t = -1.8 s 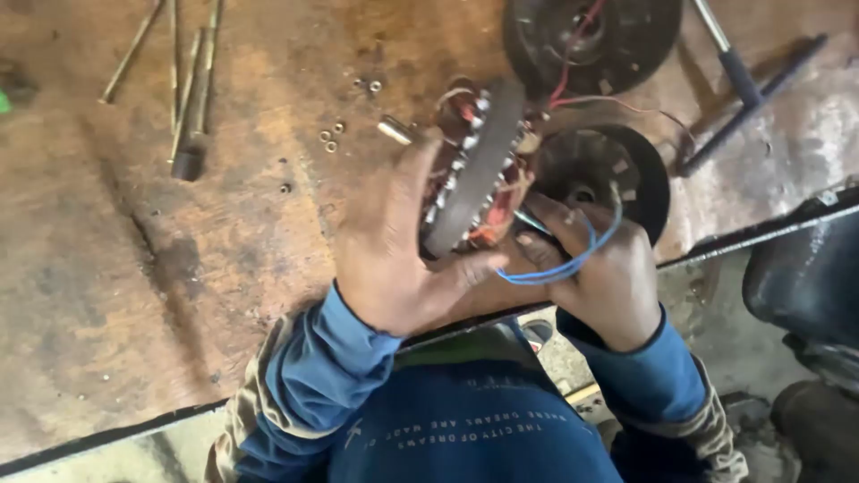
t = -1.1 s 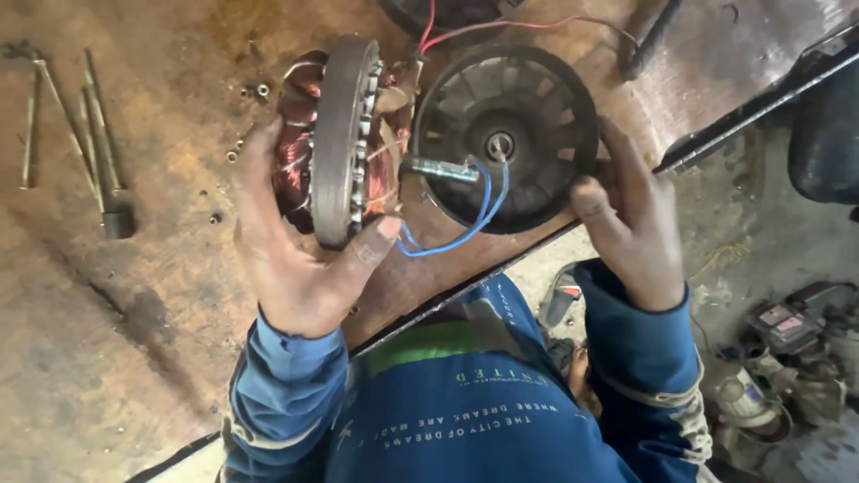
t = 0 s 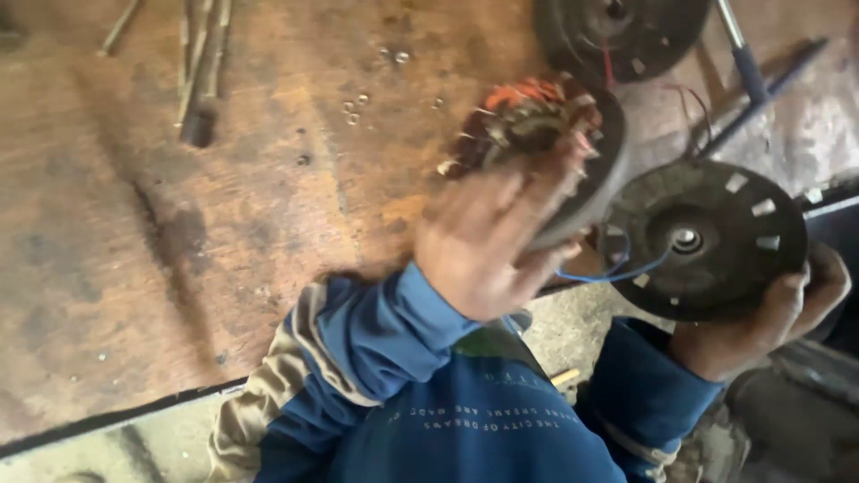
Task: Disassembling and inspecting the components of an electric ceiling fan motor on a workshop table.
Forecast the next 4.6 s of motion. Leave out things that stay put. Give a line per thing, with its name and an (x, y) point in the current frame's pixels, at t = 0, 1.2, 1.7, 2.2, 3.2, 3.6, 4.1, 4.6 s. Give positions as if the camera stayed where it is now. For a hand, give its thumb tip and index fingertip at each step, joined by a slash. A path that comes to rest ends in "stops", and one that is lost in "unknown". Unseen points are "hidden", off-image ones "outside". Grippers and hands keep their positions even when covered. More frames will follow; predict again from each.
stator with copper windings and wires: (544, 161) (432, 124) (373, 94) (421, 115) (455, 133) (492, 148) (441, 160) (456, 198)
rotor with steel shaft: (523, 145) (466, 140) (389, 113) (442, 133) (473, 174) (505, 194) (385, 142) (432, 150)
black round motor end cover: (701, 241) (760, 213) (740, 214) (715, 214) (692, 243) stops
left hand: (573, 241)/(561, 156) (435, 155)/(346, 63) (316, 116)/(276, 18) (356, 114)/(326, 28) (452, 164)/(426, 44) (487, 201)/(478, 81) (520, 304)/(539, 288) (413, 140)/(401, 110)
right hand: (801, 281)/(800, 255) outside unknown

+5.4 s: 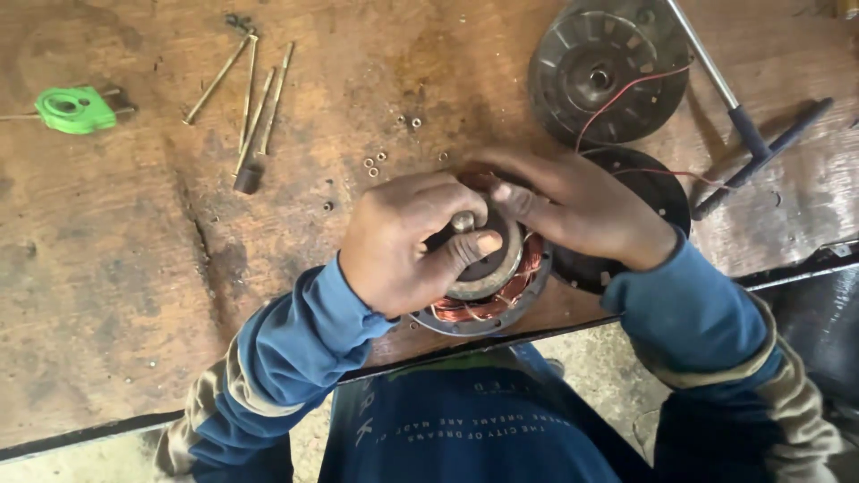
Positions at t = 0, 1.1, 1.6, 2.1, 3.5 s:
stator with copper windings and wires: (481, 262) (444, 234) (472, 230) (507, 226) (507, 226)
rotor with steel shaft: (476, 252) (440, 239) (645, 206) hidden (799, 264)
left hand: (498, 245)/(479, 217) (458, 251)/(436, 223) (633, 219)/(625, 182) outside (756, 224)/(749, 217)
right hand: (495, 196)/(472, 159) (480, 181)/(479, 136) unknown

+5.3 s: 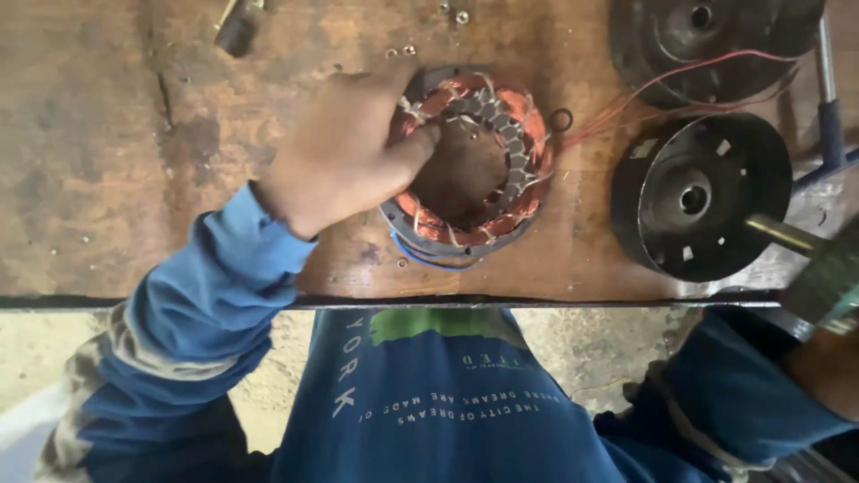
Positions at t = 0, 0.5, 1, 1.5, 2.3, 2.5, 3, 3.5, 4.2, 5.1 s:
stator with copper windings and wires: (466, 164) (362, 136) (228, 99) (61, 54) stops
rotor with steel shaft: hidden hidden hidden (753, 279) (708, 276) (695, 274) (692, 297) (706, 281) (768, 284) (772, 319)
short dark spacer sleeve: (235, 35) (235, 35) (235, 35) (265, 46) (321, 67) (573, 254) (660, 298) (785, 306) (735, 281) (772, 319)

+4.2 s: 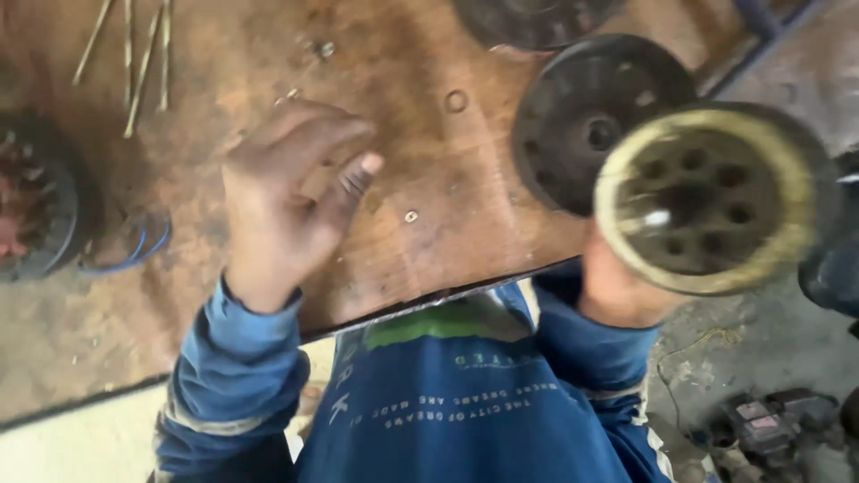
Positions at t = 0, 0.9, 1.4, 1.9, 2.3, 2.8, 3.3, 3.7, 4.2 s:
rotor with steel shaft: (711, 197) (777, 230) (766, 240) (684, 229) (659, 237) (701, 234) (643, 231) (625, 223) (630, 221)
short dark spacer sleeve: (687, 204) (792, 230) (745, 245) (642, 238) (614, 243) (656, 240) (566, 229) (552, 222) (555, 217)
black ring washer: (456, 101) (456, 101) (456, 101) (456, 101) (456, 101) (456, 101) (456, 101) (458, 121) (497, 176)
left hand: (380, 163)/(365, 127) (364, 151)/(364, 142) (366, 151)/(356, 139) (525, 233)/(529, 229) (594, 258)/(605, 236) (394, 135)/(398, 121) (435, 130)/(450, 113) (446, 123)/(447, 106) (466, 190)/(464, 176)
right hand: (645, 214)/(711, 172) (759, 238)/(782, 186) (680, 199)/(785, 199) (713, 253)/(709, 199) (623, 245)/(630, 197) (727, 263)/(708, 210) (765, 259)/(722, 219) (753, 250)/(691, 221) (778, 254)/(718, 219)

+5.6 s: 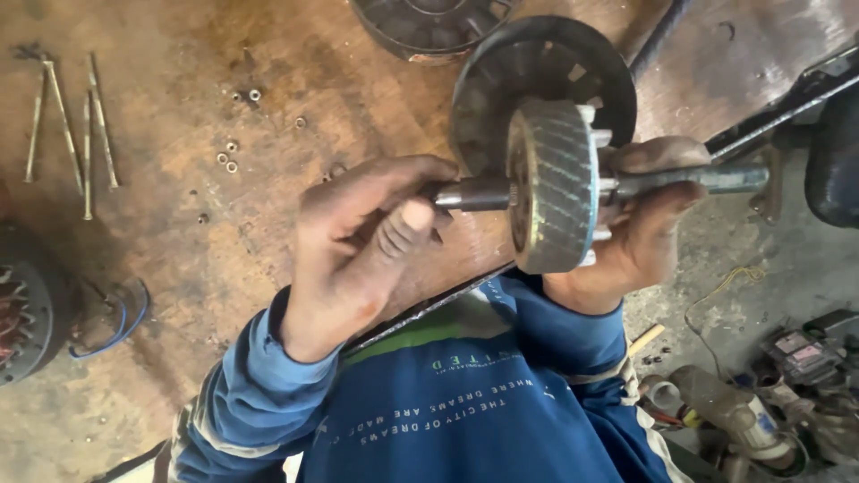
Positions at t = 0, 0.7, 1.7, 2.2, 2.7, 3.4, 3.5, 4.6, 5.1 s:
rotor with steel shaft: (554, 185) (567, 168) hidden hidden hidden (330, 154) (322, 158) (345, 108) (354, 106)
short dark spacer sleeve: (440, 196) (411, 193) hidden hidden hidden hidden hidden hidden hidden
left hand: (426, 206)/(446, 181) (418, 211)/(420, 190) (571, 258)/(544, 236) (488, 200)/(462, 189) (381, 141)/(348, 73) (351, 108)/(307, 77) (339, 123)/(303, 74) (356, 166)/(327, 96) (347, 159)/(325, 97)
right hand: (703, 198)/(636, 181) (692, 190)/(641, 143) (562, 169)/(564, 161) (479, 200)/(488, 171) (379, 173)/(378, 125) (388, 143)/(370, 88) (390, 140)/(370, 79) (456, 109)/(443, 50) (501, 187)/(509, 112)

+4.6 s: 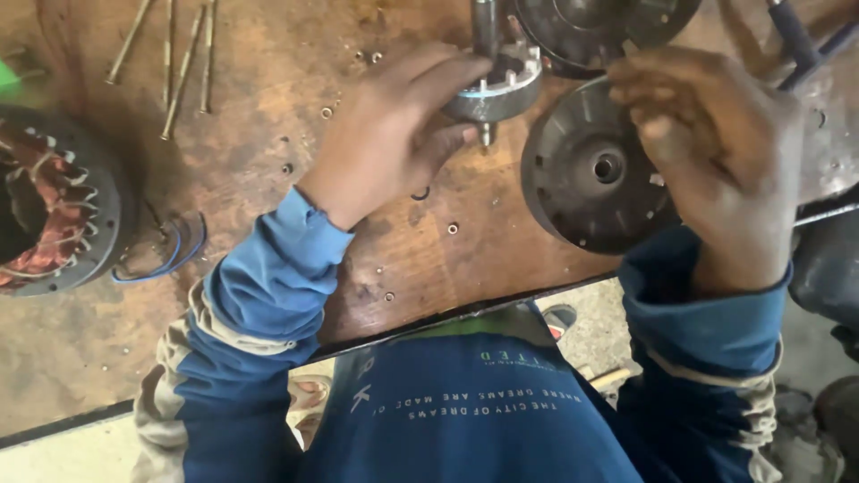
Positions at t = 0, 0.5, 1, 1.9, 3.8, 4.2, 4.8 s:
rotor with steel shaft: (490, 83) (485, 84) (511, 100) (570, 174) hidden (256, 44) outside
left hand: (473, 142)/(484, 66) (453, 134)/(467, 67) (488, 136)/(467, 72) (553, 226)/(544, 163) unknown
right hand: (641, 109)/(642, 53) (660, 192)/(668, 127) (667, 187)/(665, 139) (566, 239)/(542, 201) (470, 245)/(482, 202) (475, 248)/(482, 194) (717, 152)/(681, 104)

